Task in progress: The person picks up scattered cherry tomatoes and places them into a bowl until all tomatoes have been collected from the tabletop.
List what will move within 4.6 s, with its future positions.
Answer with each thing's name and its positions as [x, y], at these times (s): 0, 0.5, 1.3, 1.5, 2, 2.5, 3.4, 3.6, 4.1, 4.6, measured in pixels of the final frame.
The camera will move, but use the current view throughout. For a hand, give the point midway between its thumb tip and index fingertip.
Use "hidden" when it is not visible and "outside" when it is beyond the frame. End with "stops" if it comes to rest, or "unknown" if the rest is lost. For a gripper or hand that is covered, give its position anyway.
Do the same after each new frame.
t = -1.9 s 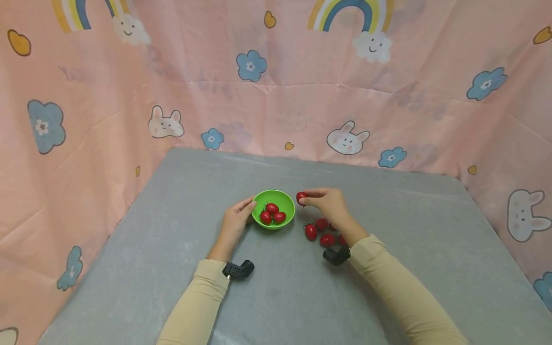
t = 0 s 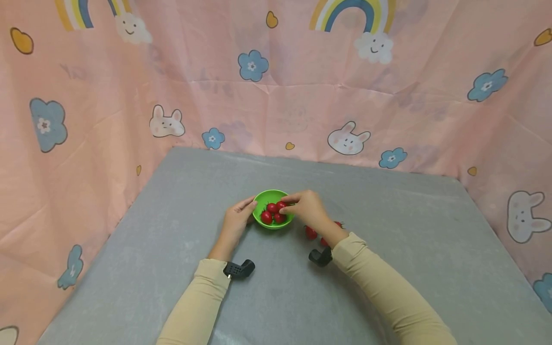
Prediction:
right hand: [287, 205] [287, 206] [305, 203] [314, 204] [328, 206] [337, 213] [338, 217] [338, 218] [340, 220] [344, 221]

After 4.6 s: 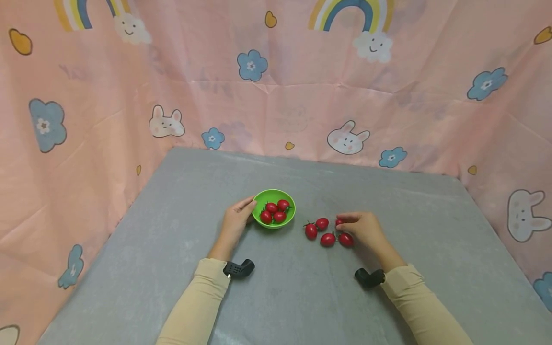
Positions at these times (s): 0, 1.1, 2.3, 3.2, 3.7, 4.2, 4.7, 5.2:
red cherry tomato: [340, 223] [334, 214] [307, 205] [282, 204] [280, 206] [277, 212] [276, 217] [272, 222]
right hand: [343, 220] [338, 213] [312, 204] [288, 202] [284, 206] [281, 211] stops

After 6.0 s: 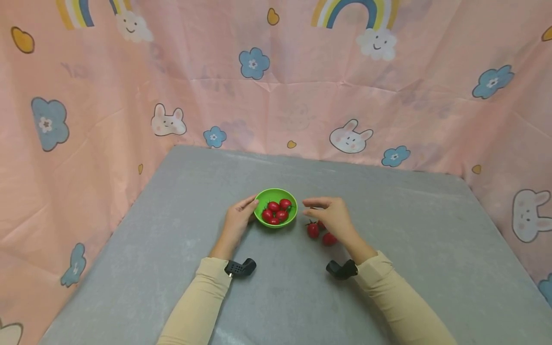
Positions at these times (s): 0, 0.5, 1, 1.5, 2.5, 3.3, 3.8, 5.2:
right hand: [311, 206] [324, 209] [332, 212] [335, 215] [334, 217] [328, 220] [328, 221] [330, 214]

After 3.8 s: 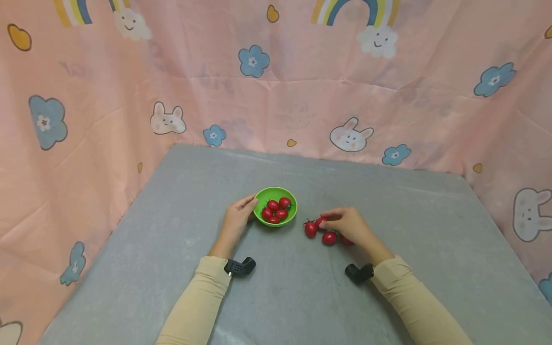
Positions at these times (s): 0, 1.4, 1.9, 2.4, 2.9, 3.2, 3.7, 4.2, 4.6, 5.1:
red cherry tomato: [321, 222] [323, 216] [320, 211] [312, 206] [303, 202] [298, 199] [287, 197] [278, 198] [273, 200] [269, 199]
right hand: [327, 220] [330, 213] [328, 208] [320, 203] [311, 198] [305, 196] [295, 194] [286, 195] [281, 196] [276, 197]

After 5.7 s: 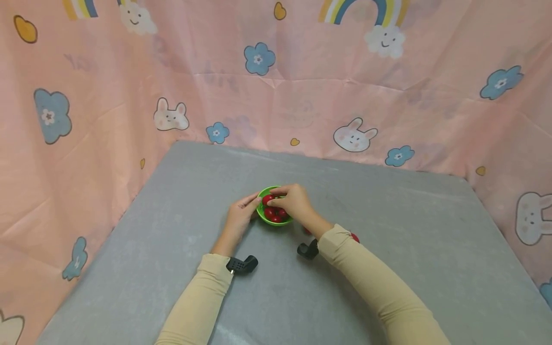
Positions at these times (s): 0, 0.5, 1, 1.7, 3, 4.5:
red cherry tomato: [350, 241] [350, 241] [350, 241] [350, 241] [352, 240] [336, 226]
right hand: [276, 197] [295, 198] [325, 206] [348, 218] [357, 232] [343, 221]

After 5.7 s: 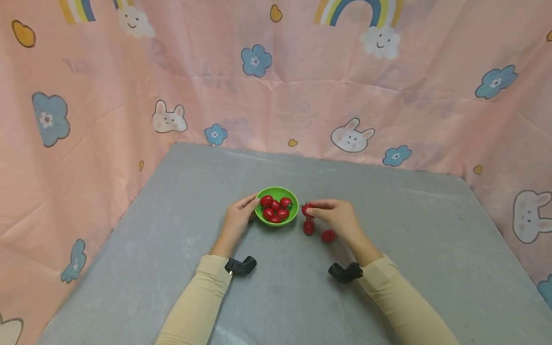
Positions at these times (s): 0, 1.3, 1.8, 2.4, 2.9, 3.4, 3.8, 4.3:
red cherry tomato: [308, 211] [286, 199] [279, 193] [277, 195] [277, 197] [275, 206] stops
right hand: [315, 206] [292, 195] [286, 189] [284, 191] [282, 192] [302, 193] [318, 205] [329, 214]

